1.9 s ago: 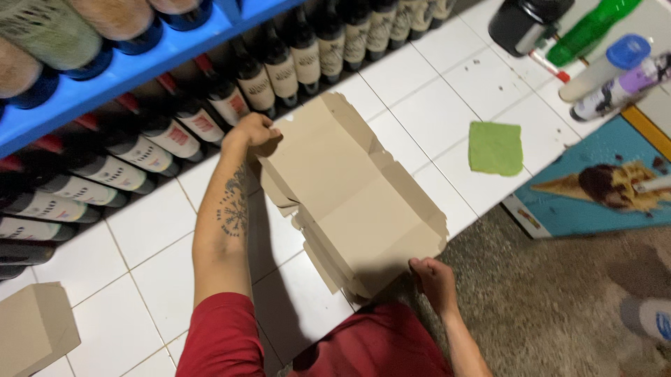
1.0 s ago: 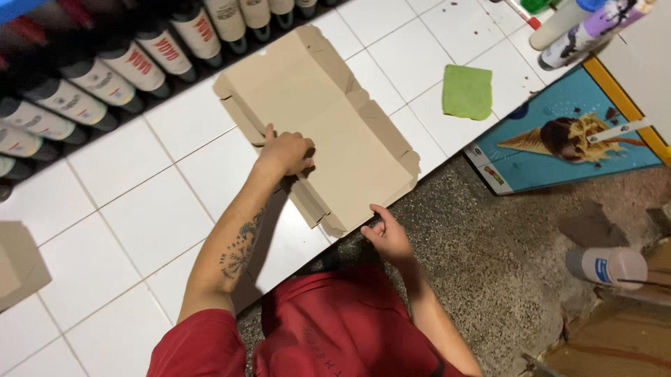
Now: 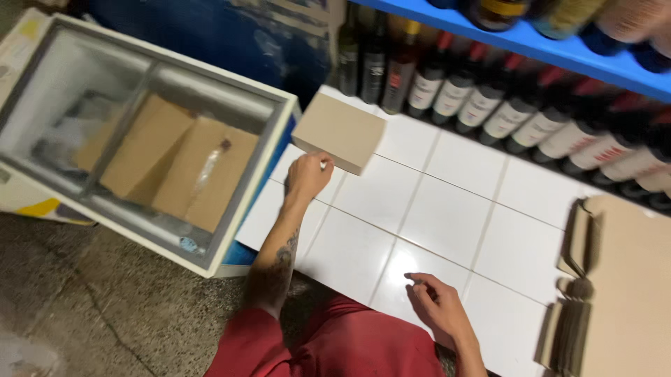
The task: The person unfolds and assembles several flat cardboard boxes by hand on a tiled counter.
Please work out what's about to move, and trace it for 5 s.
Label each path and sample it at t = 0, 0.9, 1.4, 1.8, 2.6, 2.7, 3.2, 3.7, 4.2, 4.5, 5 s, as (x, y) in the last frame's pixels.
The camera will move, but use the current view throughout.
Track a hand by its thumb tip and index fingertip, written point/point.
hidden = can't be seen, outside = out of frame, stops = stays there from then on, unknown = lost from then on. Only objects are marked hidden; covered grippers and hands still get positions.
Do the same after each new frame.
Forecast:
brown cardboard clamshell box: (340, 132) (397, 192) (445, 233) (446, 240) (448, 250) (450, 251) (458, 248) (477, 244) (483, 244) (486, 240) (483, 238)
left hand: (328, 164)/(331, 164) (365, 190)/(356, 170) (411, 222)/(403, 210) (416, 238)/(398, 225) (412, 252)/(405, 226) (413, 252)/(407, 226) (424, 238)/(411, 224) (422, 227)/(421, 238) (452, 228)/(435, 227) (449, 208)/(444, 198) (462, 210)/(453, 175)
right hand: (417, 287)/(406, 279) (431, 251)/(431, 247) (490, 264)/(487, 264) (495, 272)/(491, 271) (485, 297)/(497, 278) (485, 299)/(499, 280) (495, 291)/(500, 280) (560, 295)/(520, 285) (511, 277)/(528, 265) (510, 279)/(535, 259) (528, 259)/(565, 247)

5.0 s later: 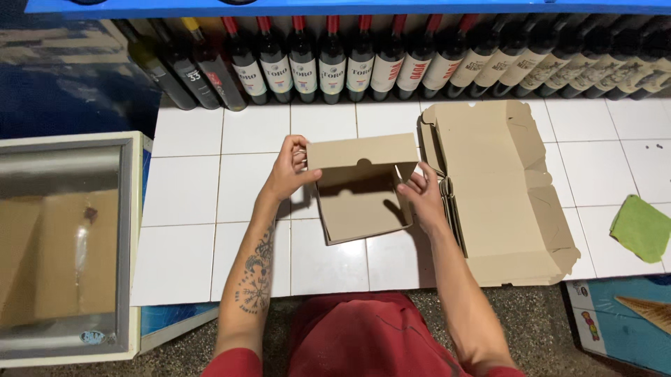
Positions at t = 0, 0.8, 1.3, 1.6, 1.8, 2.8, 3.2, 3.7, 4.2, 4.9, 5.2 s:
brown cardboard clamshell box: (363, 187) (358, 192) (355, 188) (353, 196) (341, 195) (313, 177) (312, 179) (312, 182) (329, 187) (349, 181) (351, 182)
left hand: (324, 173)/(306, 145) (304, 170)/(313, 172) (310, 162)/(307, 173) (309, 193)/(300, 183) (296, 199)/(286, 191) (326, 235)/(341, 228) (330, 239)/(341, 235) (329, 238)/(338, 234) (317, 239)/(319, 242) (300, 240)/(305, 236) (295, 238)/(298, 241)
right hand: (398, 188)/(423, 164) (403, 164)/(400, 158) (399, 171)/(401, 171) (399, 212)/(406, 207) (408, 213)/(413, 207) (356, 245)/(353, 242) (356, 244)/(347, 242) (366, 250)/(361, 247) (402, 230)/(391, 211) (330, 237)/(339, 236) (327, 227)/(327, 227)

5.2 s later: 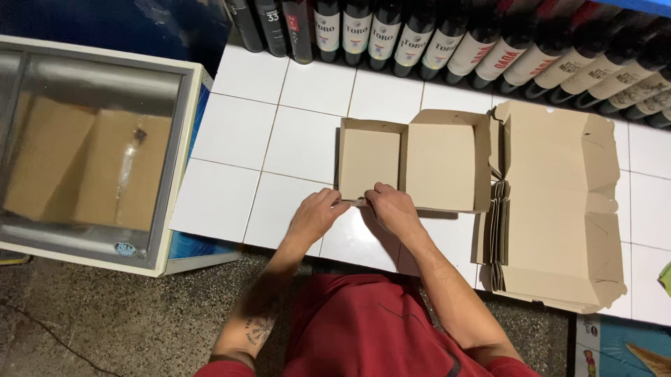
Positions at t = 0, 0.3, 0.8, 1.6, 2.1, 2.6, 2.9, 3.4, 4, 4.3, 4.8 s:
brown cardboard clamshell box: (409, 162) (408, 167) (411, 169) (410, 170) (417, 165) (417, 166) (417, 163) (417, 164) (419, 165) (412, 166) (376, 175)
left hand: (339, 205)/(342, 209) (340, 198)/(346, 201) (340, 197)/(343, 201) (332, 193)/(336, 196) (325, 188)/(332, 188) (374, 215)/(381, 206) (380, 210)/(387, 203) (387, 207)/(393, 202) (381, 209)/(387, 206) (384, 228)/(387, 216) (329, 197)/(336, 201)
right hand: (372, 202)/(372, 203) (371, 202)/(368, 201) (370, 200)/(368, 201) (369, 199)/(364, 201) (385, 213)/(373, 207) (409, 227)/(407, 216) (408, 215)/(406, 211) (404, 218)/(399, 213) (412, 216)/(411, 210) (404, 222)/(406, 214) (416, 189)/(417, 172)

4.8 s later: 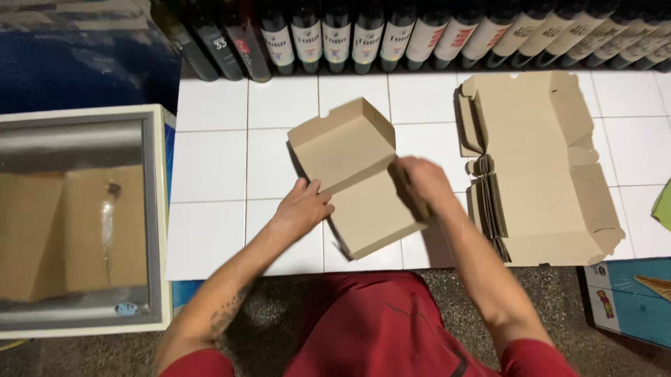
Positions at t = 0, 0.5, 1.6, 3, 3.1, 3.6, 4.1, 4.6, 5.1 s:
brown cardboard clamshell box: (359, 178) (358, 159) (367, 159) (370, 164) (370, 163) (367, 165) (368, 164) (367, 164) (364, 171)
left hand: (317, 211)/(325, 213) (350, 202)/(352, 203) (367, 204)/(367, 210) (287, 212)/(291, 204) (288, 213)/(291, 209) (292, 208)/(300, 204) (297, 203)/(302, 202) (282, 202)/(285, 204) (276, 175)/(280, 166)
right hand: (401, 183)/(398, 166) (375, 214)/(374, 205) (383, 213)/(378, 212) (353, 216)/(349, 202) (345, 215)/(340, 202) (333, 209)/(322, 202) (336, 209)/(324, 198) (335, 208)/(324, 200) (349, 234)/(336, 229)

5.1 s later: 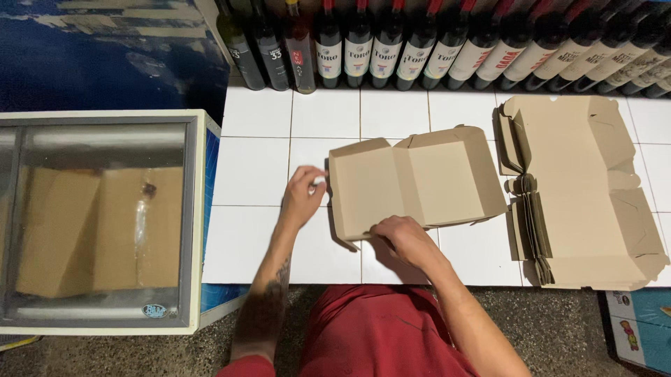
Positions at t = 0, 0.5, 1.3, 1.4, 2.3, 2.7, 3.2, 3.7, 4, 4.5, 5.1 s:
brown cardboard clamshell box: (409, 184) (403, 185) (355, 181) (358, 176) (359, 169) (361, 168) (356, 172) (332, 187) (320, 190) (350, 198) (388, 200)
left hand: (322, 184)/(327, 176) (319, 207)/(339, 197) (405, 270)/(397, 255) (413, 255)/(412, 243) (408, 218)/(413, 217) (399, 217)/(406, 214) (367, 239)/(376, 211) (327, 201)/(321, 184) (314, 212)/(307, 179) (298, 229)/(285, 183) (378, 180)/(377, 133)
right hand: (391, 246)/(377, 240) (413, 241)/(402, 242) (426, 217)/(419, 205) (439, 221)/(432, 210) (420, 224)/(412, 222) (447, 227)/(445, 226) (438, 226)/(445, 220) (431, 228)/(430, 225) (398, 223)/(401, 228) (437, 225)/(435, 227) (492, 213)/(486, 210)

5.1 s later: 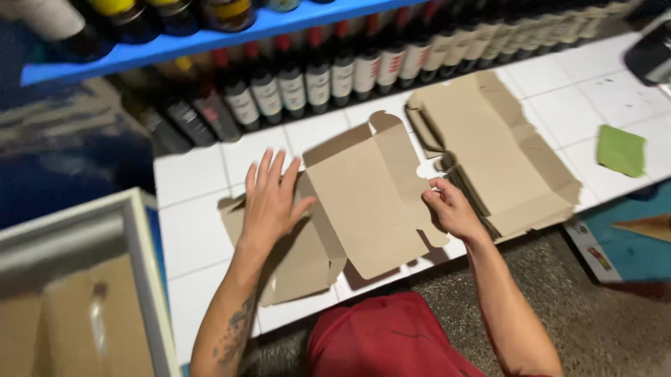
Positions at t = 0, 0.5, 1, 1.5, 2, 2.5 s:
brown cardboard clamshell box: (330, 215) (439, 198) (571, 113) (557, 117) (491, 144) (488, 156)
left hand: (313, 200)/(297, 160) (527, 135)/(512, 138) outside outside (464, 62)/(463, 64) (442, 90)/(442, 92)
right hand: (424, 195)/(419, 194) (530, 156)/(522, 160) (648, 234)/(622, 215) (581, 207)/(591, 194) (530, 205)/(535, 204) (530, 214)/(546, 229)

